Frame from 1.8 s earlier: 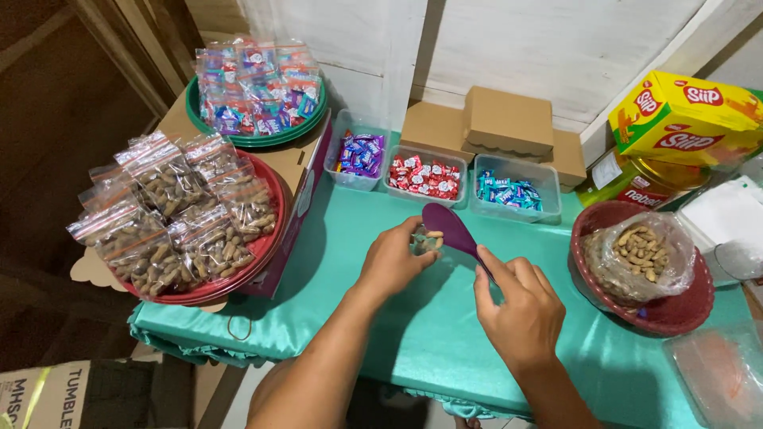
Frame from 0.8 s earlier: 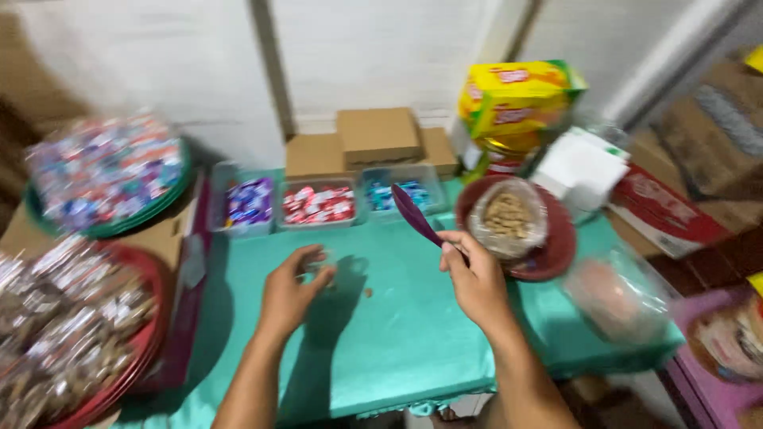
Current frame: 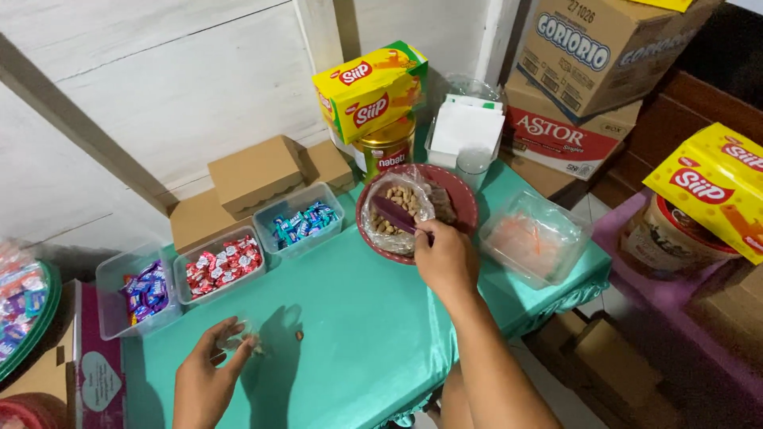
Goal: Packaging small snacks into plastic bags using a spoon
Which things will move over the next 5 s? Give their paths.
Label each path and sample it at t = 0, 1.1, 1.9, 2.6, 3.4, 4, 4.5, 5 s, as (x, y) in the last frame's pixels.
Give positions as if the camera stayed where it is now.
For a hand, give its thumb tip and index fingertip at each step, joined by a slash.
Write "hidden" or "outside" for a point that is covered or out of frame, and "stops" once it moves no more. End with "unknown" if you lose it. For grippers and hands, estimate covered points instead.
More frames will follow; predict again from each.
purple plastic spoon: (403, 219) (408, 216) (411, 210) (407, 215) (356, 235) (246, 319) (243, 320) (281, 269)
right hand: (421, 233)/(416, 230) (424, 233)/(422, 226) (428, 230)/(422, 224) (421, 232)/(421, 221) (382, 251)/(378, 239) (281, 331)/(269, 315) (280, 325)/(264, 316) (314, 286)/(306, 273)

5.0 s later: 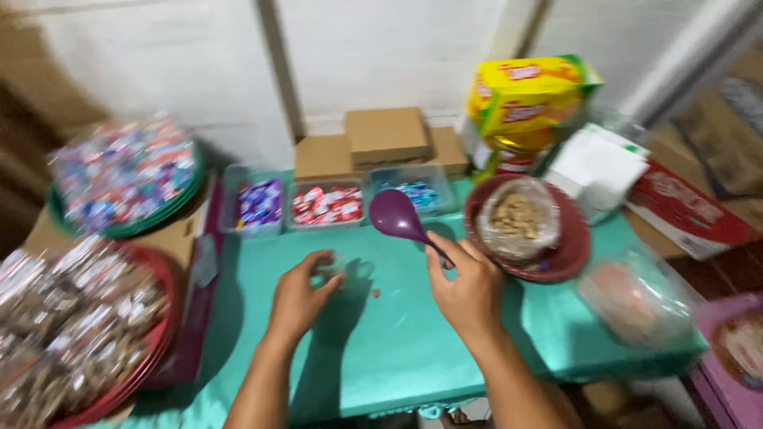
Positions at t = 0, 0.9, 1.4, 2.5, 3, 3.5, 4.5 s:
purple plastic spoon: (405, 223) (506, 227) (506, 223) (499, 219) (509, 213) stops
right hand: (429, 250)/(428, 235) (542, 241)/(531, 251) (537, 238)/(530, 257) (527, 233)/(519, 238) (535, 233)/(525, 234) (532, 232)/(522, 233) (542, 235)/(539, 231)

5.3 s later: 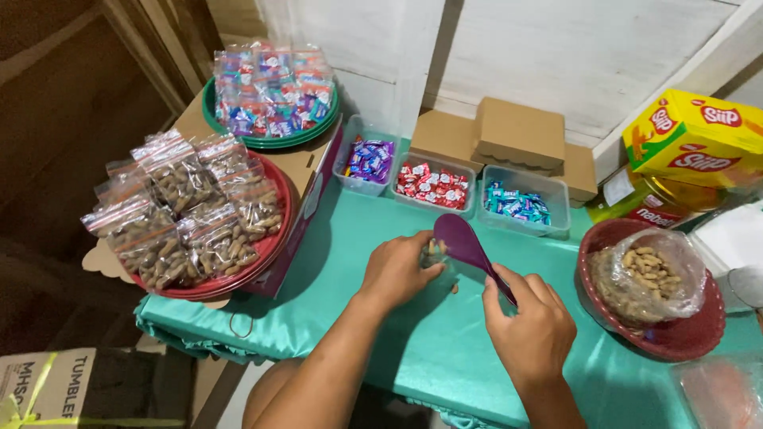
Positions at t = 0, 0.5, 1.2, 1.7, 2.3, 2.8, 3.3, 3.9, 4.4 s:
purple plastic spoon: (469, 249) (519, 239) (665, 278) (650, 274) (668, 274) (665, 288) stops
single peanut in shell: (454, 288) (454, 288) (454, 288) (454, 288) (454, 288) (466, 288) (477, 277) hidden hidden
left hand: (441, 268)/(435, 242) (435, 244)/(428, 222) (436, 253)/(430, 232) (439, 255)/(430, 236) (435, 258)/(432, 236) (428, 267)/(428, 240) (431, 272)/(432, 244) (443, 279)/(442, 255) (456, 268)/(446, 242)
right hand: (493, 280)/(495, 263) (541, 275)/(548, 261) (695, 313)/(692, 309) (675, 305)/(670, 298) (668, 286)/(690, 276) (457, 289)/(456, 277) (461, 271)/(461, 261) (463, 270)/(454, 257) (435, 293)/(443, 249)

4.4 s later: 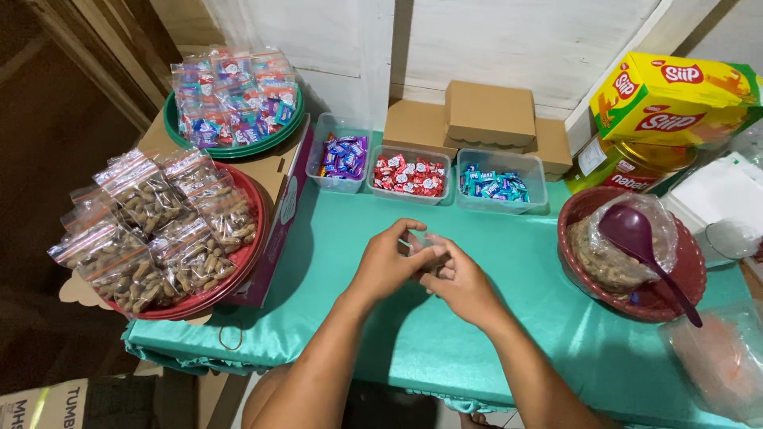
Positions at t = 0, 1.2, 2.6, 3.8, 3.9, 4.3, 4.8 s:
small clear zip bag for peanuts: (426, 254) (443, 261) stops
left hand: (438, 254)/(426, 230) (428, 238)/(428, 238) (431, 248)/(437, 249) (426, 234)/(430, 241) (426, 234)/(430, 240) (431, 230)/(432, 234) (427, 238)/(435, 225)
right hand: (421, 281)/(425, 236) (440, 246)/(438, 240) (444, 246)/(444, 244) (463, 240)/(467, 238) (462, 242)/(465, 240) (456, 244)/(457, 241) (461, 245)/(442, 233)

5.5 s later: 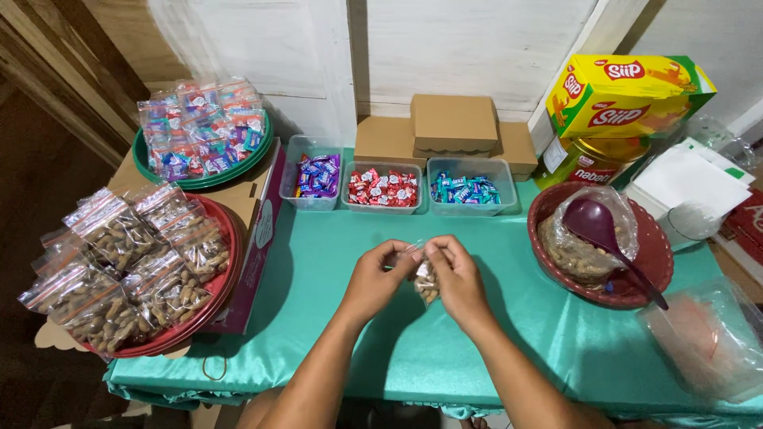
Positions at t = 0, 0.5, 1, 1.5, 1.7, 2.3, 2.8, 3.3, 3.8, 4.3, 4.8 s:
small clear zip bag for peanuts: (426, 274) (429, 275) (458, 250) (419, 248) (420, 245) (415, 248) (416, 248) (418, 246) (412, 244) (418, 242) (425, 250)
left hand: (418, 259)/(421, 255) (415, 259)/(421, 261) (404, 246)/(407, 241) (418, 249)/(420, 253) (420, 249)/(414, 235) (419, 243)/(419, 237) (415, 248)/(408, 229) (409, 247)/(404, 234) (417, 251)/(407, 238) (421, 254)/(411, 229) (426, 255)/(424, 242)
right hand: (431, 248)/(425, 249) (434, 247)/(425, 249) (476, 227)/(470, 224) (422, 256)/(429, 239) (418, 264)/(427, 244) (419, 254)/(419, 252) (424, 249)/(421, 248) (416, 261)/(416, 246) (424, 252)/(419, 252) stops

